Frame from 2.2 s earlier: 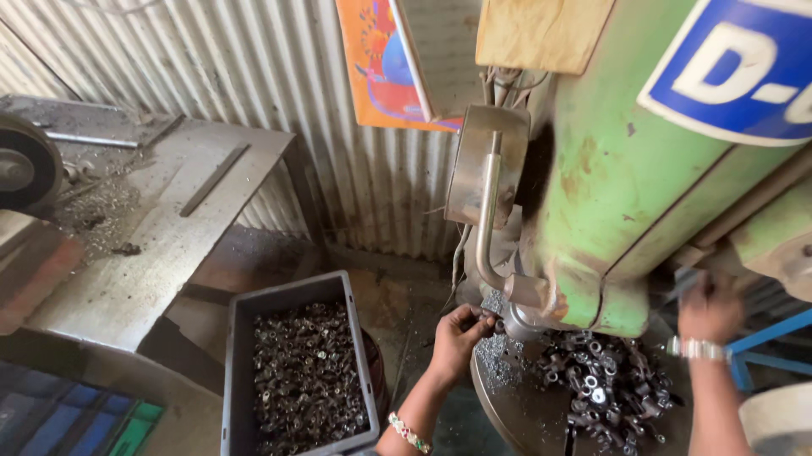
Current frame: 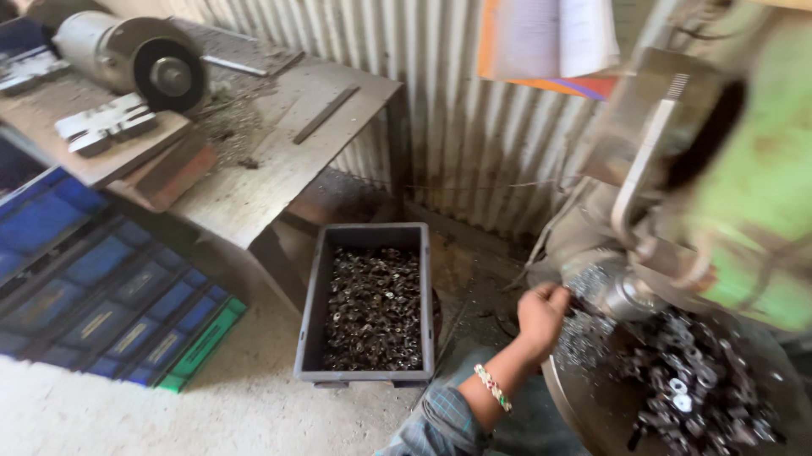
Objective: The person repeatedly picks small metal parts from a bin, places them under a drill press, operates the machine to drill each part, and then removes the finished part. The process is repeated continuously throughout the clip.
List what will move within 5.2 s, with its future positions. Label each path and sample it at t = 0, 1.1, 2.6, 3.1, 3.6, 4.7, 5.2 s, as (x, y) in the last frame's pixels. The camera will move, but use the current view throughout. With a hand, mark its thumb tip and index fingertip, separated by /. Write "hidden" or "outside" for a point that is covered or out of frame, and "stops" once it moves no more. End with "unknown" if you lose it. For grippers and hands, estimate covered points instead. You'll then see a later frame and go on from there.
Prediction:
small dark metal part: hidden (619, 349) (577, 309) (554, 298) (559, 302) (558, 305) hidden
left hand: (560, 281)/(561, 291) (623, 380)/(620, 364) (579, 310)/(574, 307) (559, 290)/(558, 291) (564, 292)/(555, 304) (557, 288)/(556, 295) (556, 340)/(555, 339)
right hand: (789, 356)/(788, 360) outside outside outside outside outside unknown

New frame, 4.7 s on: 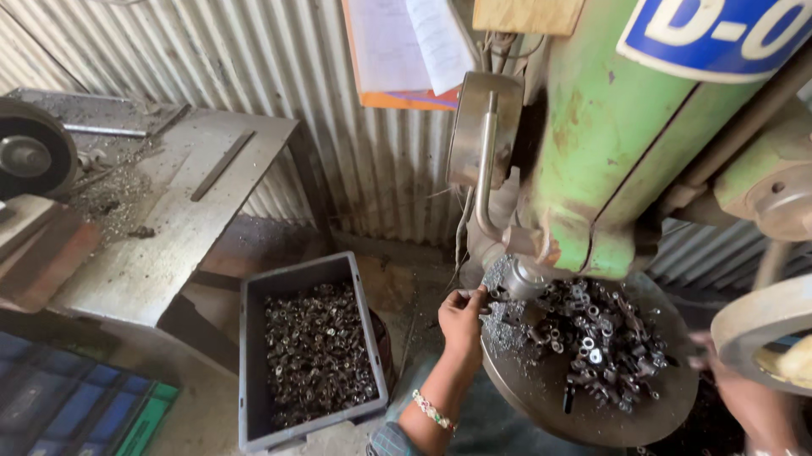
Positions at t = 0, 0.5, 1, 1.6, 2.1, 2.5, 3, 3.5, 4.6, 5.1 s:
small dark metal part: hidden hidden hidden (489, 293) (496, 297) (497, 299) (472, 299) (486, 290) (490, 298) hidden
drill press feed lever with handwheel: (771, 269) hidden hidden (777, 274) (766, 302) (706, 252) (784, 279) (774, 267) (744, 280) hidden
left hand: (478, 284)/(479, 290) (485, 332)/(485, 331) (518, 357)/(509, 338) (484, 295)/(479, 290) (494, 292)/(497, 291) (496, 299)/(500, 295) (475, 282)/(474, 294) (488, 275)/(483, 288) (473, 283)/(479, 297) (533, 346)/(527, 334)

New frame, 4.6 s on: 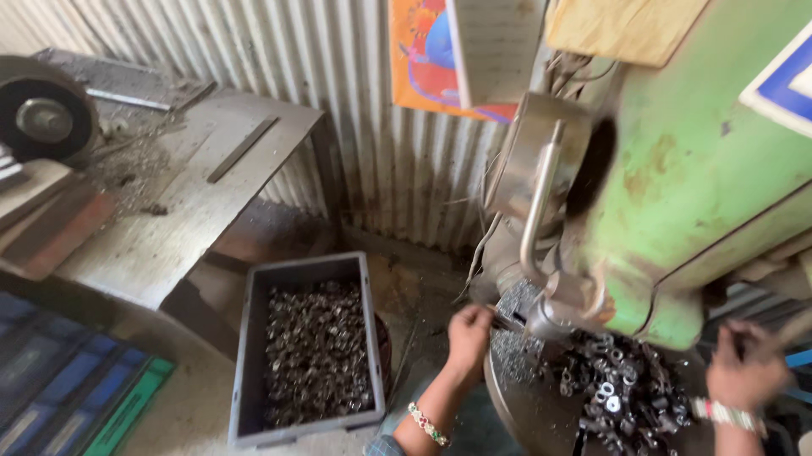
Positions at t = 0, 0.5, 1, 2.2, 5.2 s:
small dark metal part: hidden (528, 346) (491, 342) (511, 319) hidden
drill press feed lever with handwheel: (780, 339) hidden hidden (752, 284) hidden
left hand: (487, 302)/(492, 318) (543, 377)/(537, 363) (506, 350)/(493, 333) (513, 318)/(515, 316) (499, 330)/(490, 316)

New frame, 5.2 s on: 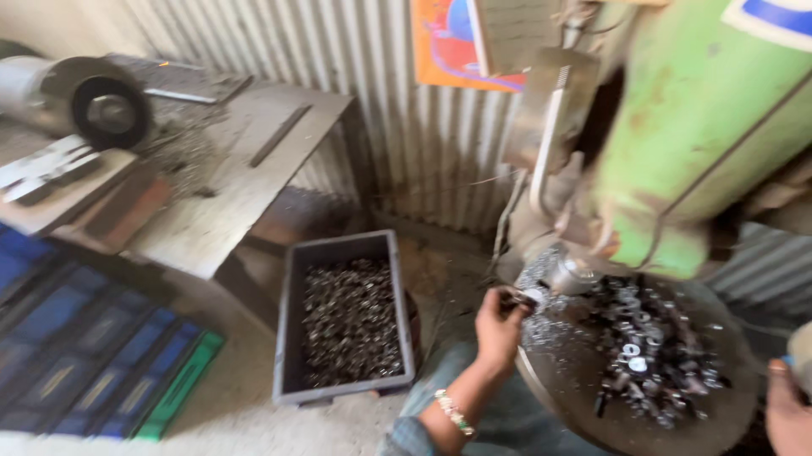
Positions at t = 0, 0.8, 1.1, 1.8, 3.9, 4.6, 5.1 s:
small dark metal part: (518, 299) (534, 290) (533, 293) (538, 292) hidden hidden hidden
drill press feed lever with handwheel: hidden outside outside (798, 270) hidden hidden hidden
left hand: (528, 303)/(519, 289) (534, 296)/(536, 286) (531, 300)/(538, 288) (537, 296)/(539, 292) (435, 286)/(439, 281) (604, 401)/(598, 383) (608, 384)/(580, 364)
right hand: (764, 358)/(780, 358) (780, 374)/(805, 376) (774, 371)/(803, 373) (775, 202)/(785, 207) (765, 346)/(785, 358) (746, 341)/(759, 352) unknown

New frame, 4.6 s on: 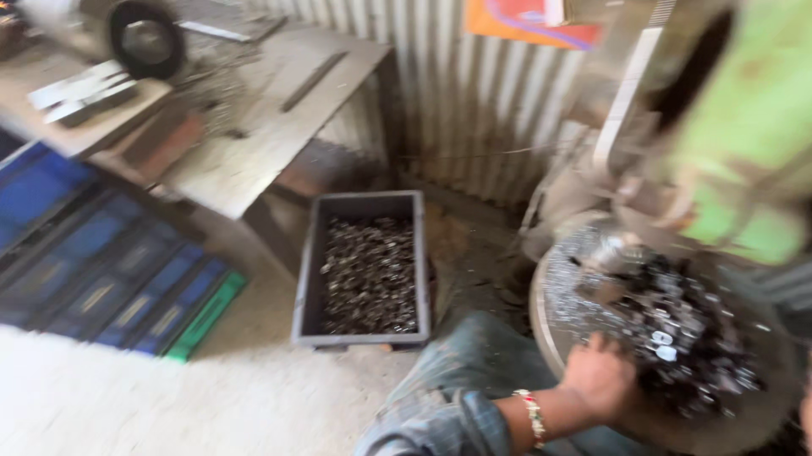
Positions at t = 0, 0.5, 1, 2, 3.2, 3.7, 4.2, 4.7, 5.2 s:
small dark metal part: hidden hidden (535, 264) (567, 268) (562, 263) (560, 266) (565, 261) (426, 223) hidden
left hand: (622, 386)/(617, 368) (630, 371)/(601, 347) (532, 250)/(536, 260) (574, 270)/(568, 262) (561, 251)/(541, 266) (566, 252)/(557, 268) (573, 258)/(572, 273) (445, 236)/(460, 237) (622, 385)/(627, 356)

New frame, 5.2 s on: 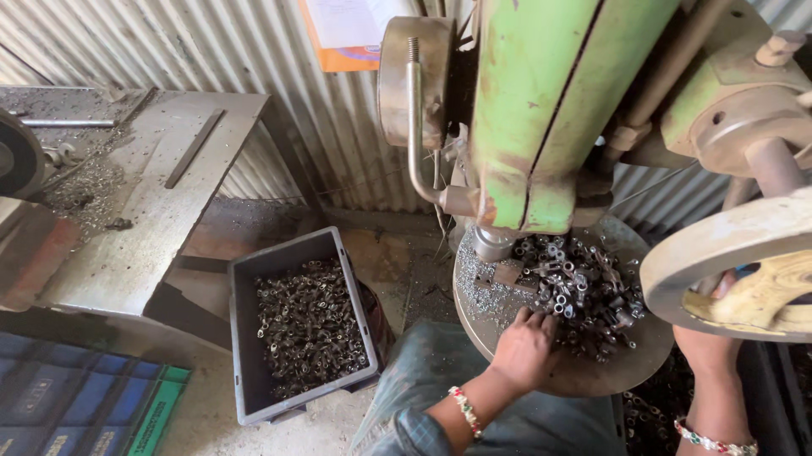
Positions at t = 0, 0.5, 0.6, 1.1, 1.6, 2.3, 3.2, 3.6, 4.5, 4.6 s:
small dark metal part: (546, 317) (454, 280) (455, 271) (473, 262) (482, 266) (466, 261) (470, 256) (484, 268) hidden hidden
drill press feed lever with handwheel: (736, 203) (744, 205) (748, 211) (754, 238) (759, 247) (747, 233) (759, 249) (753, 243) (751, 226) (743, 217)
left hand: (554, 349)/(551, 322) (452, 269)/(455, 269) (447, 261)/(451, 264) (483, 256)/(477, 260) (481, 262)/(482, 265) (468, 249)/(455, 266) (471, 241)/(462, 258) (482, 257)/(480, 271) (389, 282)/(403, 276) (460, 294)/(466, 291)
right hand: (676, 289)/(713, 268) (685, 274)/(700, 264) (676, 269)/(696, 265) (687, 274)/(709, 270) (702, 254)/(706, 240) (697, 245)/(689, 250) (705, 275)/(702, 275) (701, 242)/(695, 247) (714, 290)/(713, 282) (691, 290)/(716, 273)

